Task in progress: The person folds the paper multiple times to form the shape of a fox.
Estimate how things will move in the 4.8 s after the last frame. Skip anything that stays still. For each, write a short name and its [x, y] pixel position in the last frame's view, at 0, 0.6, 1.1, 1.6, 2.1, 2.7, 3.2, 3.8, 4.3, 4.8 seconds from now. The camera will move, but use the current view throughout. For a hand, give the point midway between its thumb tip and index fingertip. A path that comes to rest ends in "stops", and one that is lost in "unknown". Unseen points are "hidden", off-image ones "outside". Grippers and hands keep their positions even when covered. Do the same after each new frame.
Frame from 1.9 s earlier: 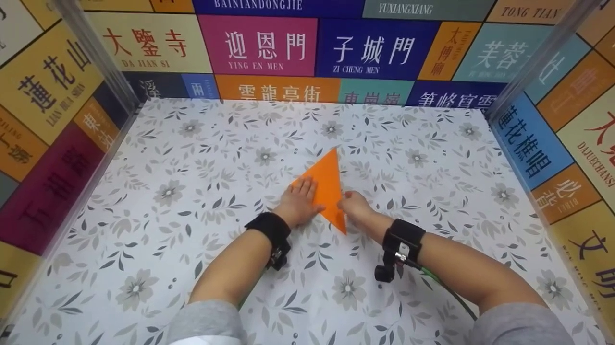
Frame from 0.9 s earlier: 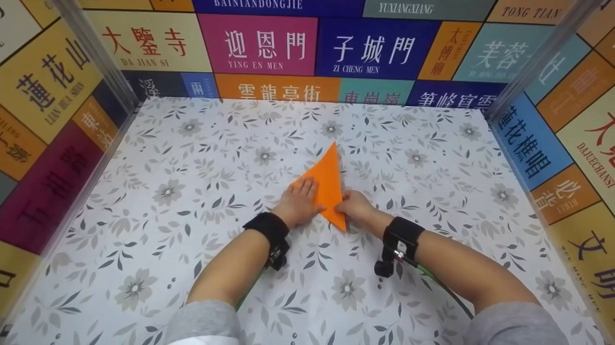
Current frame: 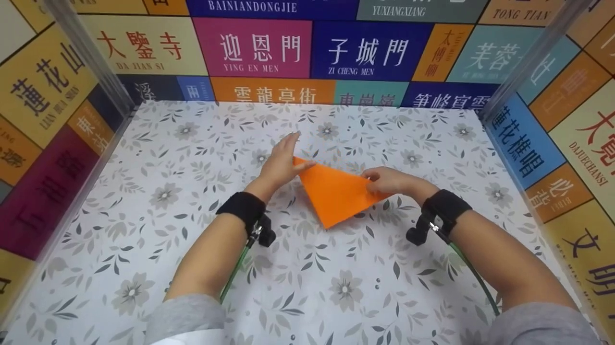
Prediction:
orange origami paper: [334, 192] [332, 202] [334, 203] [335, 204] [333, 204] [331, 202] [329, 202] [330, 199] stops
left hand: [315, 145] [311, 182] [310, 185] [317, 187] [325, 204] [326, 204] [326, 204] [329, 208] [327, 207] [325, 203]
right hand: [370, 184] [370, 186] [369, 186] [365, 185] [358, 188] [339, 218] [339, 215] [338, 215] [350, 208] [350, 203]

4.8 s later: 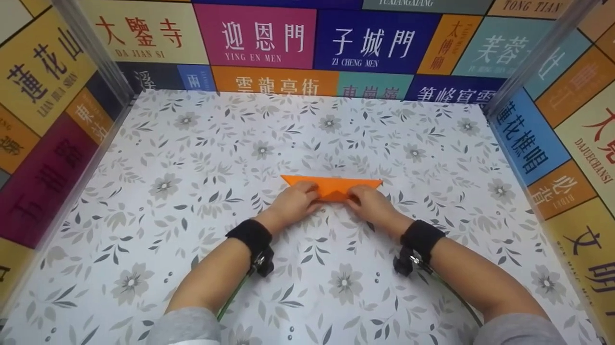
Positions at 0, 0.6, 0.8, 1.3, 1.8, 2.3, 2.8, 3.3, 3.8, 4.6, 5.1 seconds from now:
left hand: [326, 196] [324, 188] [323, 187] [321, 186] [321, 185] [320, 184] [326, 181] [340, 192] unknown

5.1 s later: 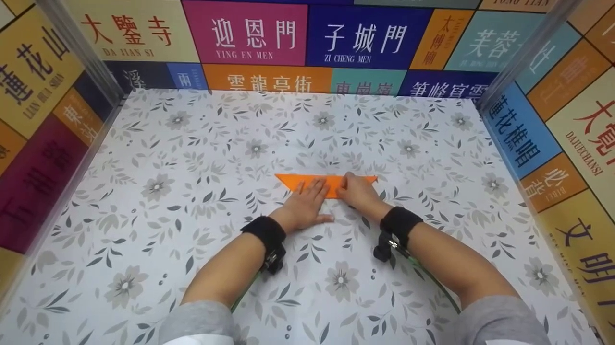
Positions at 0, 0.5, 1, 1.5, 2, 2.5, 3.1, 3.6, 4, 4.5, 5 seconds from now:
right hand: [347, 185] [349, 174] [335, 188] [336, 197] [335, 199] [343, 200] [346, 201] [348, 203] stops

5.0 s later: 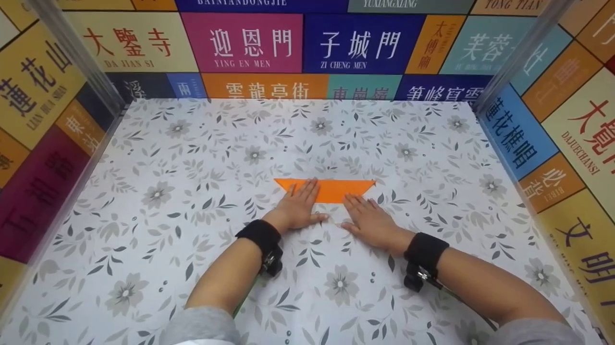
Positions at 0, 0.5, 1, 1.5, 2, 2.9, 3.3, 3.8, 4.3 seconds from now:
left hand: [331, 196] [332, 195] [330, 200] [322, 208] [319, 207] unknown
right hand: [349, 207] [349, 196] [331, 203] [333, 204] [355, 205] stops

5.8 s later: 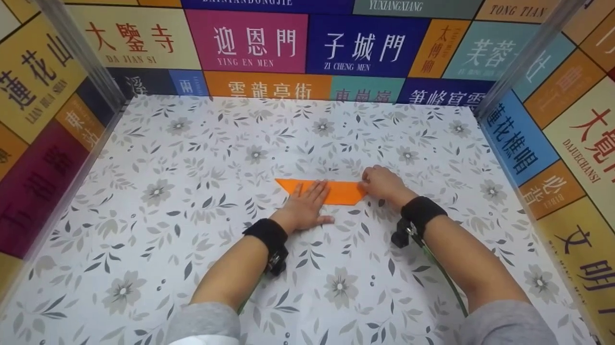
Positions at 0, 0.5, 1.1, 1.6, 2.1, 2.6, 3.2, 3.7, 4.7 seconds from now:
right hand: [368, 180] [368, 180] [374, 177] [378, 178] [378, 175] [368, 177] [365, 180] [354, 184] [337, 207]

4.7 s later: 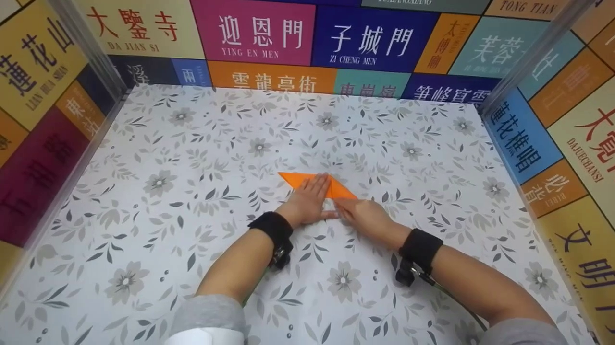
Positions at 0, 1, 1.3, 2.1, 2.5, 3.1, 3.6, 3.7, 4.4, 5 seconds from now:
right hand: [341, 201] [342, 205] [342, 206] [349, 211] [359, 186] [349, 194] [348, 195] [348, 195] [349, 197] [362, 205]

